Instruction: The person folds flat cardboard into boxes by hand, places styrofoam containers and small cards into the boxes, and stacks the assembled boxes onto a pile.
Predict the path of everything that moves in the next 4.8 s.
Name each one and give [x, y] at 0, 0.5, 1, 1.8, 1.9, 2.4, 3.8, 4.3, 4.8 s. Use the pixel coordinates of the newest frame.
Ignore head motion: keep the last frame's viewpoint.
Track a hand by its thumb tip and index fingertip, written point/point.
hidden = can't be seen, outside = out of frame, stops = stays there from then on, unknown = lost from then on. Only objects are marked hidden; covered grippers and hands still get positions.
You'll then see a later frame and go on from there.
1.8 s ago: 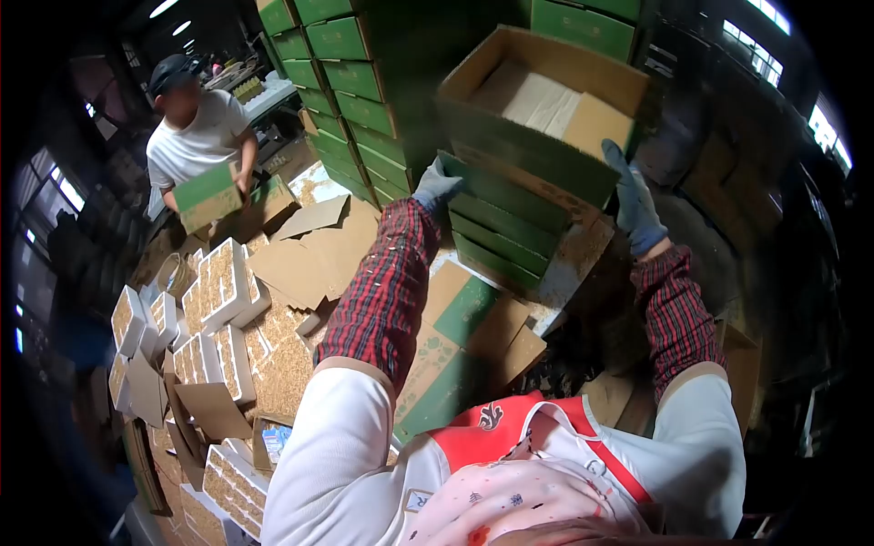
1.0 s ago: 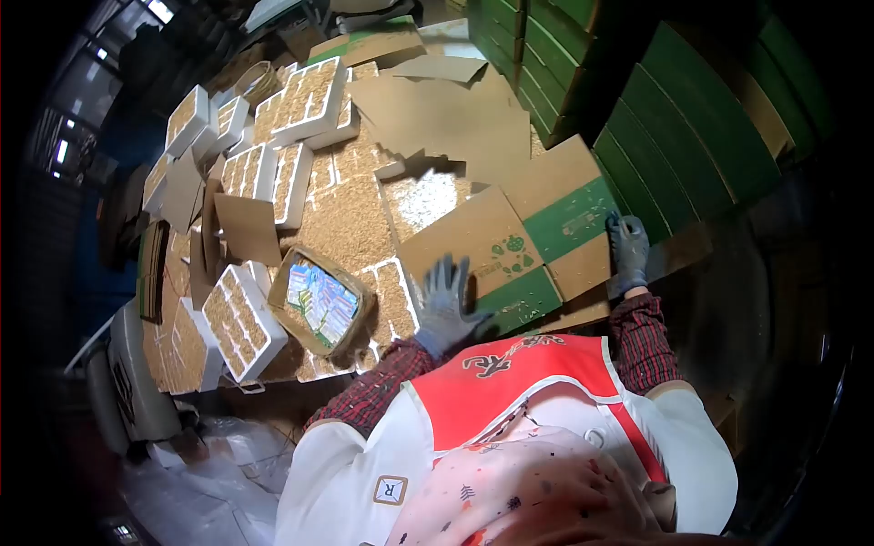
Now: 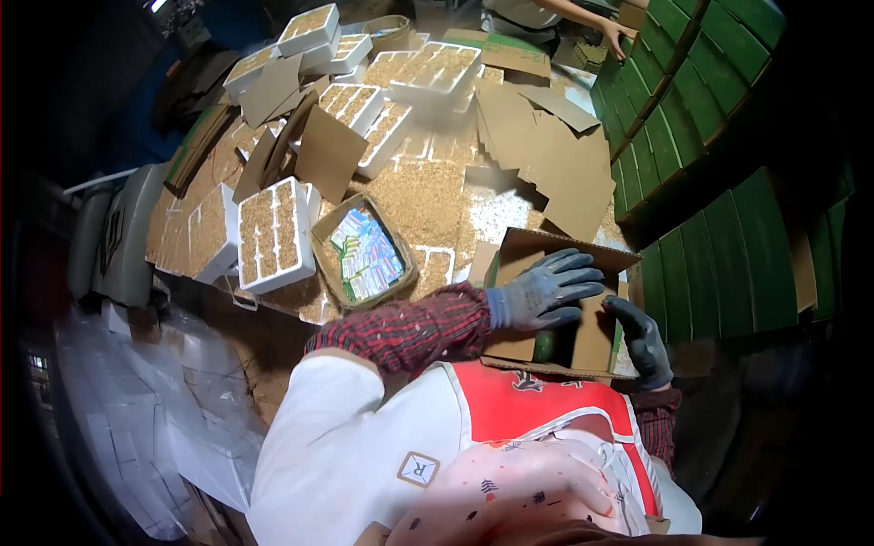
green cardboard box: [560, 306] [563, 300] [537, 306] [537, 301] [523, 304] [539, 313] stops
filled styrofoam tray: [417, 205] [417, 205] [417, 205] [417, 205] [418, 200] [452, 169] [519, 298] [519, 298] hidden
brown cardboard sheet: hidden hidden hidden hidden hidden [562, 161] [562, 161] [551, 158] [544, 321]
small colorful card: hidden hidden hidden hidden hidden hidden [363, 275] [409, 254] hidden
left hand: [575, 314]/[599, 287] [499, 341]/[529, 307] [478, 279]/[472, 258] [476, 303]/[463, 269] [478, 304]/[464, 271] [479, 298]/[469, 268] [364, 286]/[359, 267] [406, 262]/[415, 232] [519, 326]/[540, 299]
right hand: [616, 357]/[609, 312] [609, 323]/[628, 297] [583, 258]/[588, 267] [458, 218]/[476, 205] [444, 211]/[467, 212] [485, 162]/[485, 159] [529, 213]/[531, 207] [589, 192]/[584, 168] [575, 369]/[574, 369]

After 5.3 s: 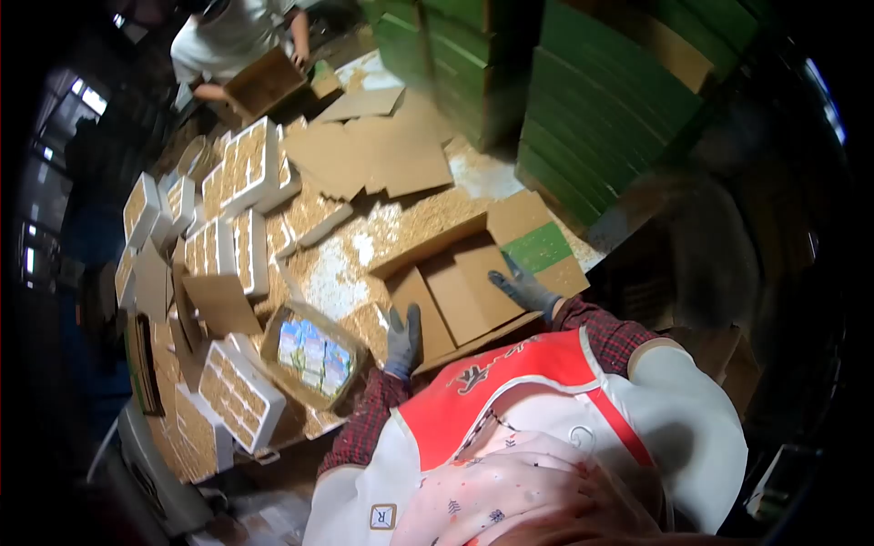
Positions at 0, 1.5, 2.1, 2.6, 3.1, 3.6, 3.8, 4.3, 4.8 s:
green cardboard box: [535, 246] [494, 279] [459, 274] [468, 281] [467, 263] [478, 280] [473, 292] stops
basket of colorful cards: [313, 355] [313, 355] [313, 355] [313, 355] [313, 355] [313, 355] [313, 355] [333, 259] [328, 261]
left hand: [403, 311]/[385, 302] [481, 346]/[455, 300] [421, 332]/[410, 303] [408, 302]/[389, 269] [454, 263]/[477, 259] [388, 291]/[400, 288] [366, 371]/[387, 365] [300, 302]/[300, 302] [391, 396]/[388, 393]
right hand: [493, 278]/[503, 254] [583, 262]/[581, 245] [524, 178]/[529, 165] [518, 243]/[508, 220] [541, 281]/[534, 237] [504, 237]/[487, 198] [490, 239]/[489, 223] stops

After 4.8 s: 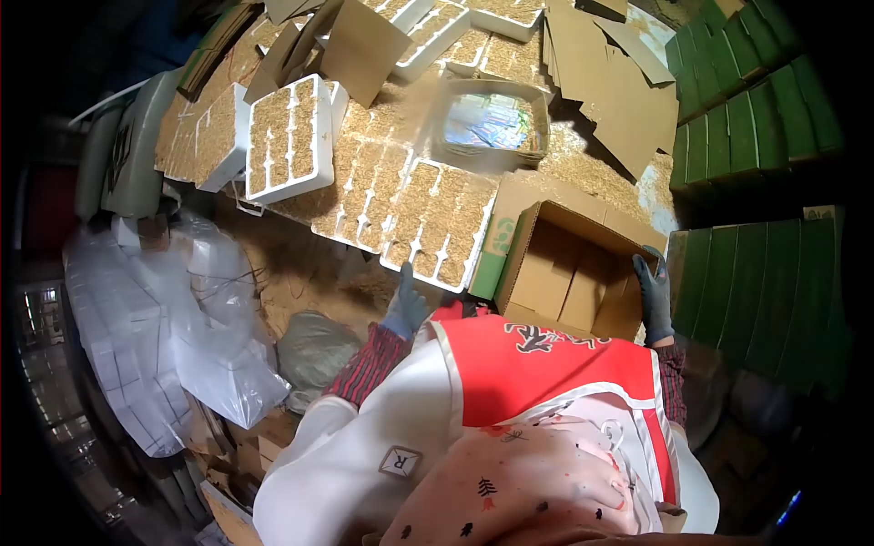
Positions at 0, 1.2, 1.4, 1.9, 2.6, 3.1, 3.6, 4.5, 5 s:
green cardboard box: [576, 276] [579, 278] [579, 267] [480, 232] stops
filled styrofoam tray: [440, 224] [418, 215] [482, 247] [564, 283] [479, 247] [474, 245] [474, 245] hidden hidden
brown cardboard sheet: [628, 126] [628, 126] [628, 126] [628, 126] [635, 110] [634, 104] [642, 130] [475, 238] [488, 241]
left hand: [426, 273]/[423, 266] [375, 276]/[387, 254] [396, 295]/[407, 270] [536, 281]/[521, 263] [446, 258]/[421, 214] [513, 120]/[504, 100] [491, 97]/[480, 95] [438, 266]/[472, 246] [444, 204]/[438, 176]
right hand: [637, 265]/[642, 254] [636, 274]/[645, 253] [639, 248]/[637, 236] [639, 251]/[659, 248] [598, 145]/[616, 125] [595, 147]/[622, 125] [643, 161]/[654, 156] [502, 306]/[505, 295] [523, 246]/[547, 237]

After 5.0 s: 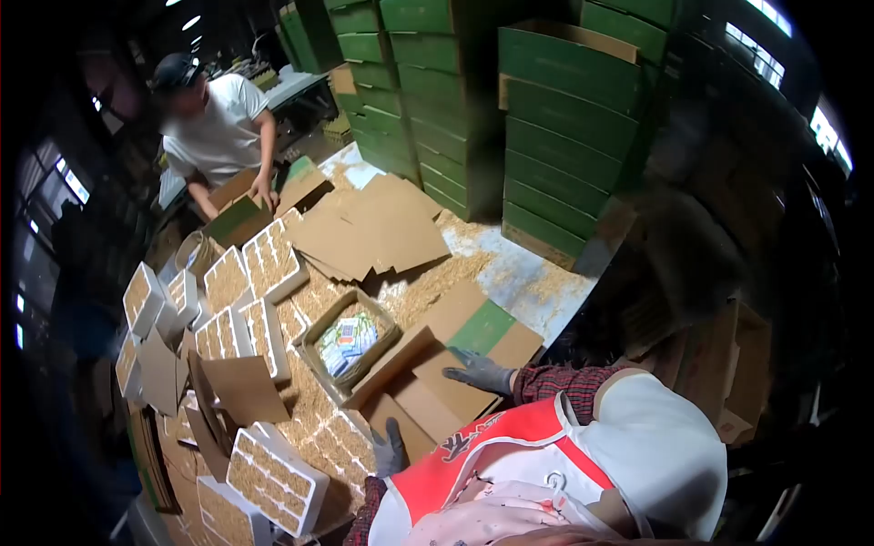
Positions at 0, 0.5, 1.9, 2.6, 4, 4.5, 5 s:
green cardboard box: [426, 393] [622, 85] hidden hidden hidden hidden hidden
green cardboard box: [481, 328] [481, 328] [481, 328] [414, 355] [395, 380] [419, 395] [456, 367]
filled styrofoam tray: [276, 480] [276, 480] [276, 480] [276, 480] [276, 480] [271, 480] [375, 430]
left hand: [387, 413]/[366, 405] [472, 139]/[461, 120] [503, 277]/[462, 258] [334, 423]/[373, 403] [340, 392]/[343, 378] [299, 496]/[302, 481] [337, 479]/[349, 469]
right hand: [448, 372]/[454, 349] [709, 139]/[691, 107] [592, 234]/[584, 239] [469, 261]/[472, 253] [460, 312]/[432, 299] [410, 328]/[416, 330] [419, 341]/[404, 331]

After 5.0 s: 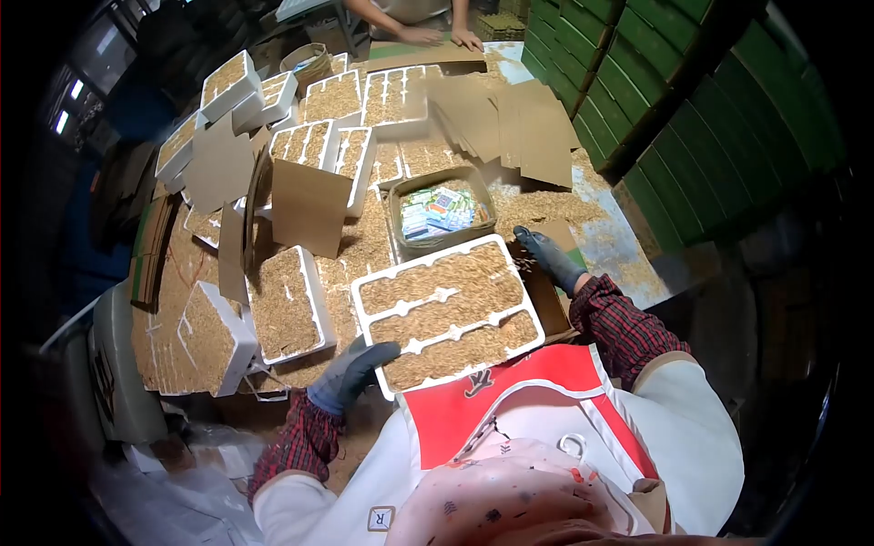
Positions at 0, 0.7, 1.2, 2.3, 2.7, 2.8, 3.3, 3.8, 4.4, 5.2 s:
green cardboard box: [541, 293] [487, 293] [487, 293] [487, 293] [487, 293] [487, 293] [494, 297] hidden hidden hidden
green cardboard box: [586, 274] [586, 274] [586, 274] [586, 274] [586, 274] [586, 274] [586, 274] [586, 274] [586, 274] [545, 281]
filled styrofoam tray: [445, 314] [495, 292] [484, 303] hidden hidden hidden hidden hidden hidden hidden
brown cardboard sheet: [309, 207] [309, 207] [309, 207] [483, 304] [474, 294] [482, 297] hidden hidden hidden hidden
small colorful card: hidden [444, 201] [419, 216] hidden hidden hidden hidden hidden hidden hidden
left hand: [384, 349]/[397, 342] [474, 309]/[422, 284] [464, 333]/[455, 315] [453, 348]/[460, 344] [488, 333]/[497, 310] [499, 317]/[504, 299] [454, 282]/[449, 277] [765, 94]/[743, 52] [750, 75]/[725, 36] [512, 338]/[481, 294]
right hand: [524, 250]/[515, 232] [448, 219]/[449, 209] [423, 223]/[418, 219] [520, 335]/[519, 302] [514, 324]/[518, 300] [516, 323]/[516, 297] [535, 283]/[542, 264] unknown

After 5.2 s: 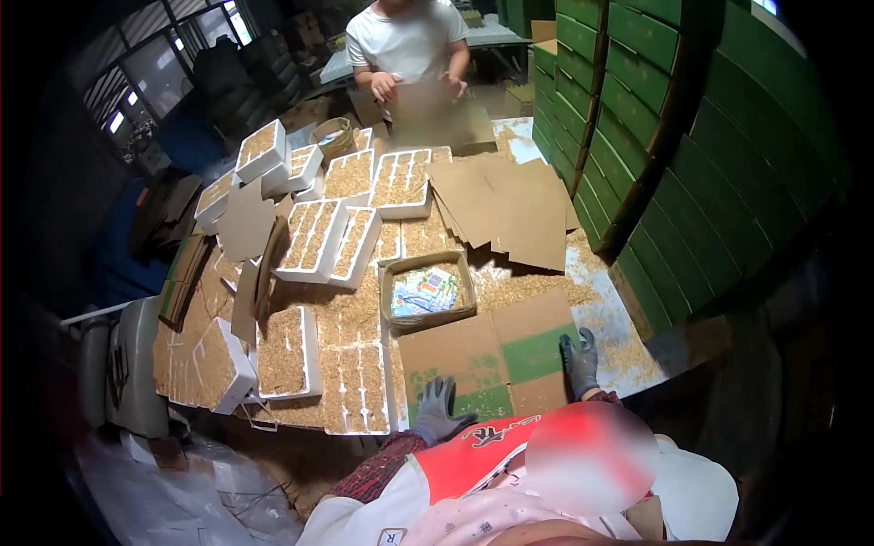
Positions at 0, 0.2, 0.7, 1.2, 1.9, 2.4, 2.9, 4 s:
green cardboard box: [494, 366] [494, 360] [490, 377] [493, 356] [490, 366] [459, 358] [454, 374] [510, 366]
filled styrofoam tray: [287, 352] [287, 352] [287, 352] [287, 352] [287, 352] [287, 352] [284, 351] [409, 370]
left hand: [471, 414]/[447, 371] [444, 381]/[431, 336] [447, 392]/[455, 365] [442, 342]/[435, 320] [504, 349]/[512, 341] [392, 327]/[413, 327] [271, 395]/[284, 382] [361, 384]/[371, 365]
right hand: [566, 336]/[576, 332] [567, 312]/[572, 312] [543, 326]/[567, 294] [549, 338]/[541, 320] [538, 375]/[551, 337] [532, 326]/[515, 300] [490, 319]/[499, 324] [493, 313]/[489, 318]

